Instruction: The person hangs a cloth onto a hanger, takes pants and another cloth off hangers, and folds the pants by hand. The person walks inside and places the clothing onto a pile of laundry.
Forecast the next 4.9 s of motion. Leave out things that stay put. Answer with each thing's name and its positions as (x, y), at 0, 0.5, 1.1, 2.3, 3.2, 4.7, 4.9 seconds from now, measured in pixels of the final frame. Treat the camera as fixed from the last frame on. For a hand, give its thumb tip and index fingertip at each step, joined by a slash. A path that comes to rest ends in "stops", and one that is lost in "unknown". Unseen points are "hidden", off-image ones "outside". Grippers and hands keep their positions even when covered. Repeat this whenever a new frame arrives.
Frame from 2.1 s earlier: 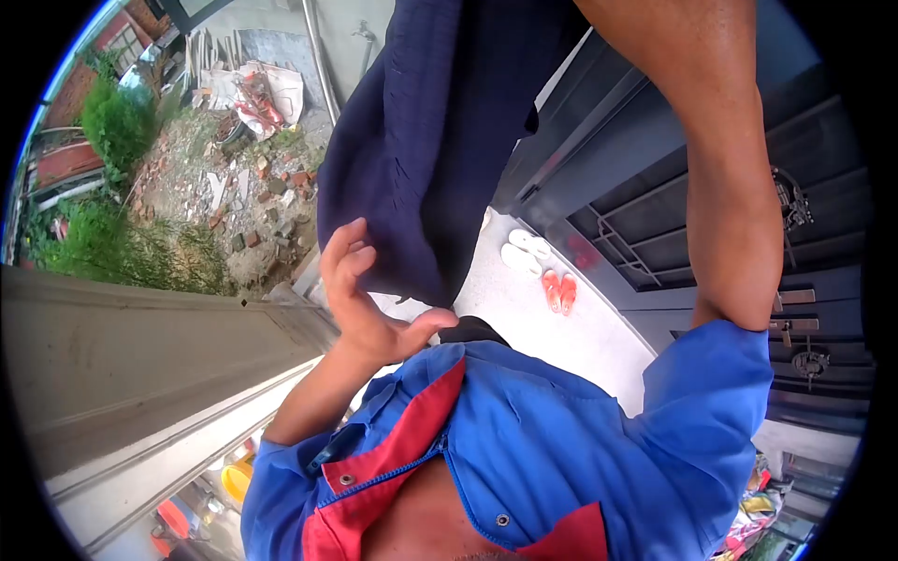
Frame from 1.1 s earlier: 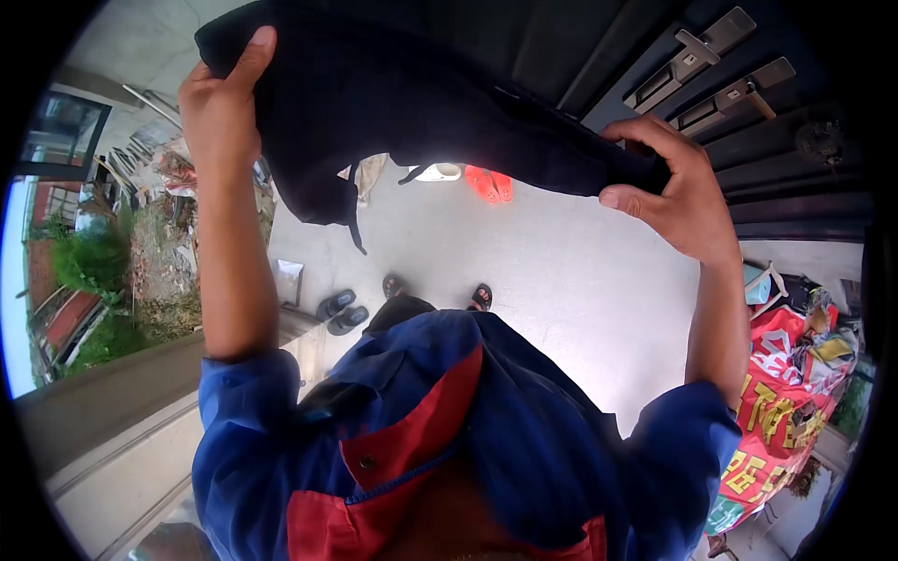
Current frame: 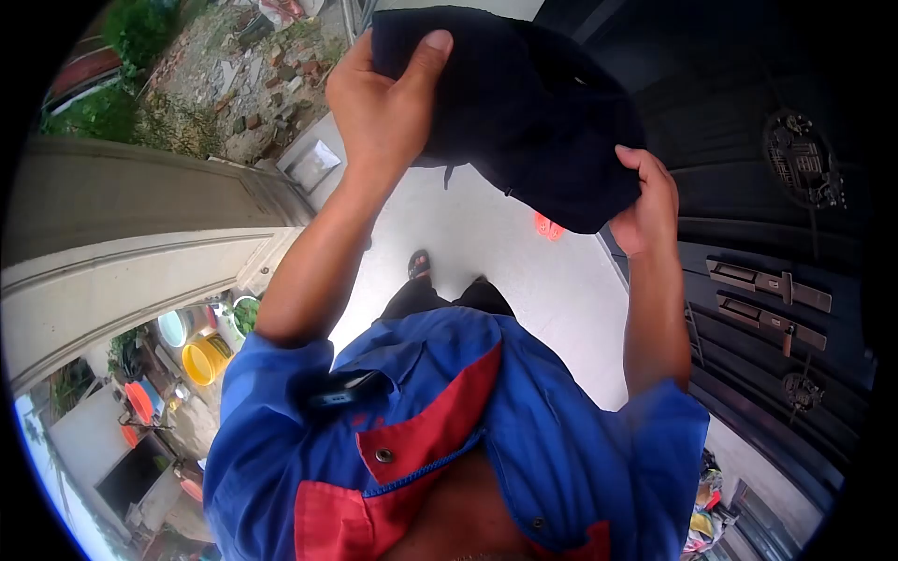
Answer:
dark navy pants: (519, 115) (432, 176) (409, 242) (233, 245) (288, 306) (259, 248) (309, 176)
left hand: (487, 57)/(467, 52) (471, 300)/(457, 240) (424, 294)/(378, 231) (183, 308)/(182, 304) (225, 445)/(222, 439) (200, 279)/(183, 275) (249, 230)/(238, 215)
right hand: (622, 147)/(603, 135) (538, 201)/(514, 174) (333, 256)/(308, 160) (284, 122)/(281, 109) (376, 205)/(365, 209) (366, 166)/(355, 170) (368, 186)/(355, 181)

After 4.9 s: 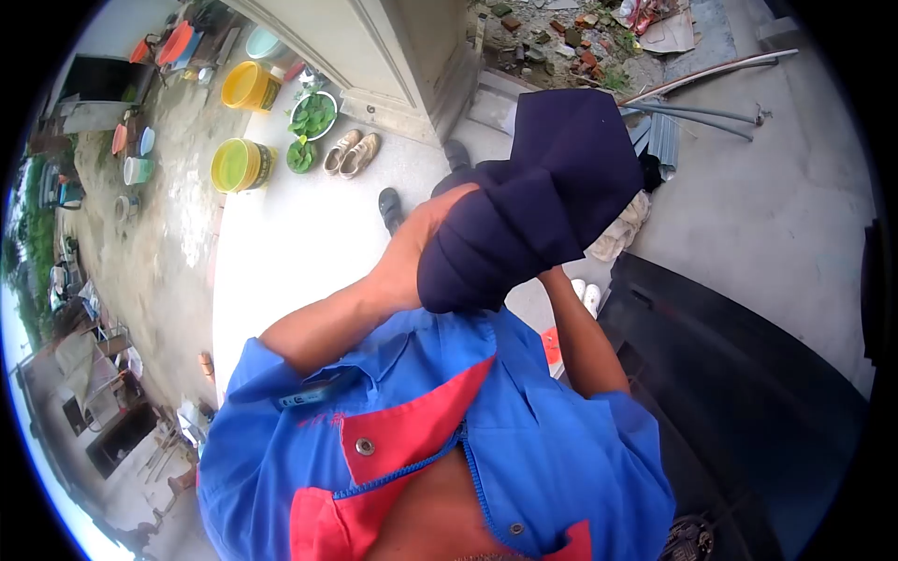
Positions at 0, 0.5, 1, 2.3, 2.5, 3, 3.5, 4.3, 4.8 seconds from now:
dark navy pants: (530, 199) (506, 224) (405, 233) (250, 216) (255, 203) (270, 171) (355, 257) (522, 523) (532, 543)
left hand: (496, 255)/(499, 211) (426, 253)/(456, 232) (357, 192)/(360, 155) (205, 227)/(216, 214) (218, 210)/(226, 198) (232, 171)/(240, 160) (368, 235)/(387, 213) (507, 530)/(539, 512) (549, 543)/(565, 532)
right hand: (523, 227)/(522, 211) (524, 223)/(525, 208) (421, 207)/(406, 200) (394, 225)/(391, 216) (410, 224)/(408, 215) (429, 222)/(430, 211) (377, 289)/(417, 197) (511, 527)/(532, 520) outside

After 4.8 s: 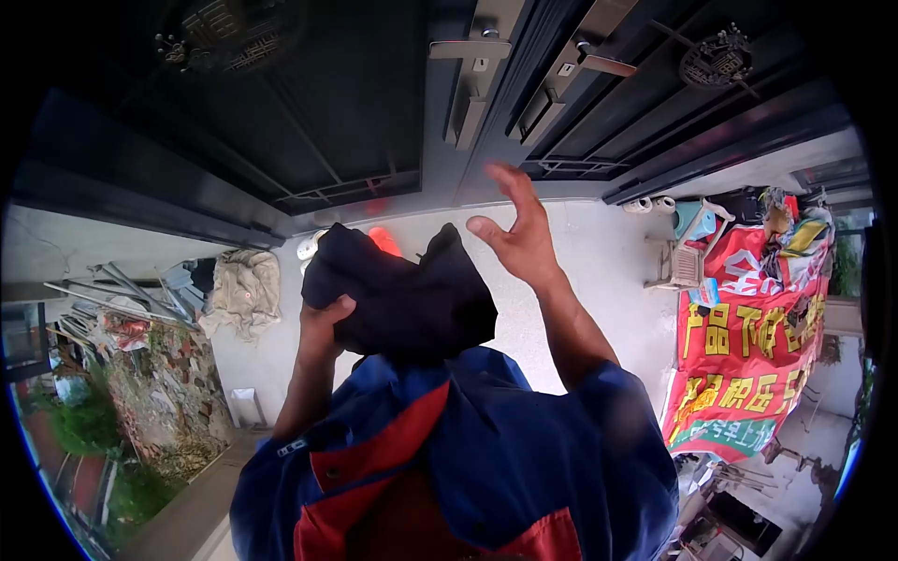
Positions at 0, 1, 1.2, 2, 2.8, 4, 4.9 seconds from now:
dark navy pants: (400, 297) (423, 219) (414, 204) (527, 168) (637, 116) (652, 68) (616, 49)
dark metal door leaf with grille: (659, 91) (663, 123) (640, 141) (707, 276) (727, 312) (717, 289) (739, 229)
left hand: (353, 296)/(348, 252) (393, 215)/(398, 178) (389, 201)/(392, 169) (519, 166)/(522, 149) (635, 113)/(638, 106) (648, 63)/(660, 71) (612, 41)/(626, 49)
right hand: (465, 219)/(488, 167) (599, 90)/(619, 90) (630, 150)/(648, 142) (681, 403)/(689, 383) (706, 398)/(700, 404) (679, 331)/(673, 328) (698, 247)/(685, 264)

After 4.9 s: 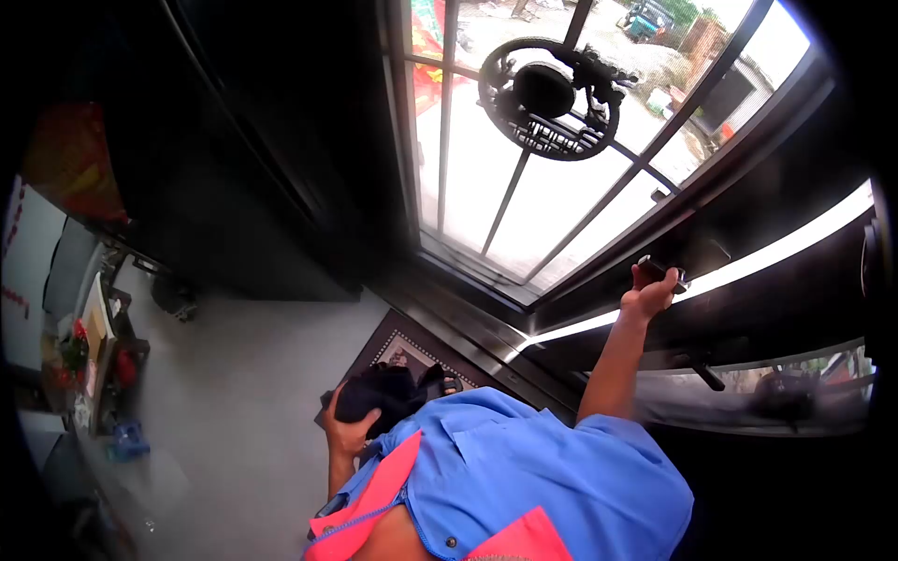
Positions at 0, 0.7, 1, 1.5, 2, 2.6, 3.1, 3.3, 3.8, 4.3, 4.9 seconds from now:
dark navy pants: (382, 397) (277, 453) (238, 440) (156, 489) (143, 515) (123, 518) (110, 516) (95, 509) (81, 491) (78, 494) (66, 483)
left hand: (377, 410)/(354, 381) (273, 459)/(266, 447) (232, 448)/(226, 439) (157, 506)/(158, 505) (148, 530)/(150, 519) (122, 531)/(124, 525) (110, 523)/(114, 523) (94, 513)/(96, 511) (79, 496)/(82, 494) (81, 501)/(86, 499) (66, 487)/(67, 485)
right hand: (678, 263)/(671, 260) (675, 265)/(653, 259) (578, 262)/(569, 264) (156, 425)/(163, 424) (128, 504)/(138, 505) (116, 503)/(116, 497) (105, 509)/(104, 505) (91, 504)/(94, 503) (78, 484)/(81, 486) (70, 491)/(75, 494) (61, 471)/(63, 468)

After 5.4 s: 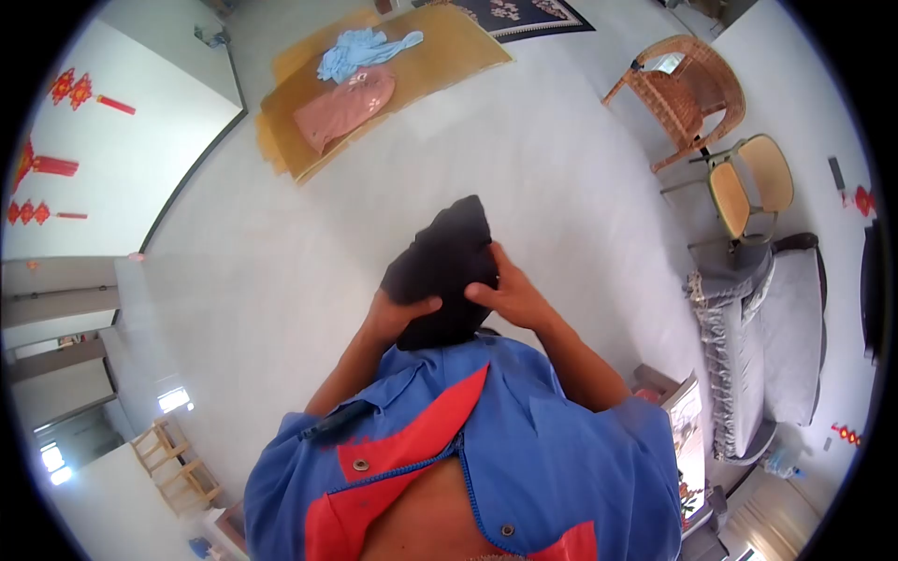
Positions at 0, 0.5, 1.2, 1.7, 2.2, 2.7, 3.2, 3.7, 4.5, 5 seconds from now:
dark navy pants: (443, 275) (478, 41) outside outside outside outside outside outside outside outside
left hand: (435, 295)/(432, 255) (472, 49)/(477, 40) outside outside unknown
right hand: (468, 281)/(475, 244) (492, 30)/(498, 35) outside outside outside outside outside outside outside outside

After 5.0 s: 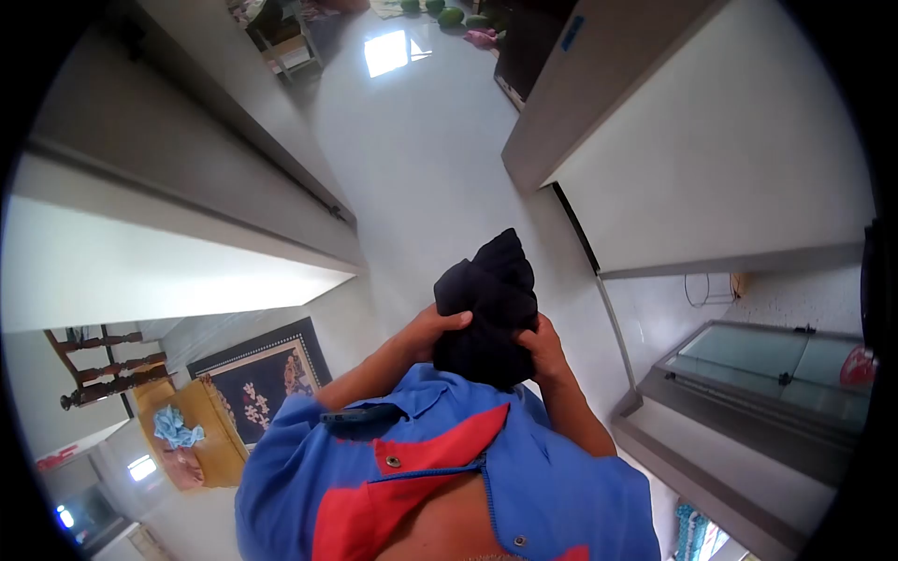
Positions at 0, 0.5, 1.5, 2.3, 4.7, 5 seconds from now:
dark navy pants: (487, 311) (446, 148) (445, 8) outside outside outside
left hand: (471, 310)/(487, 297) (447, 106)/(449, 110) outside outside outside (372, 6)/(374, 9)
right hand: (512, 330)/(505, 306) (472, 101)/(460, 103) outside outside outside outside

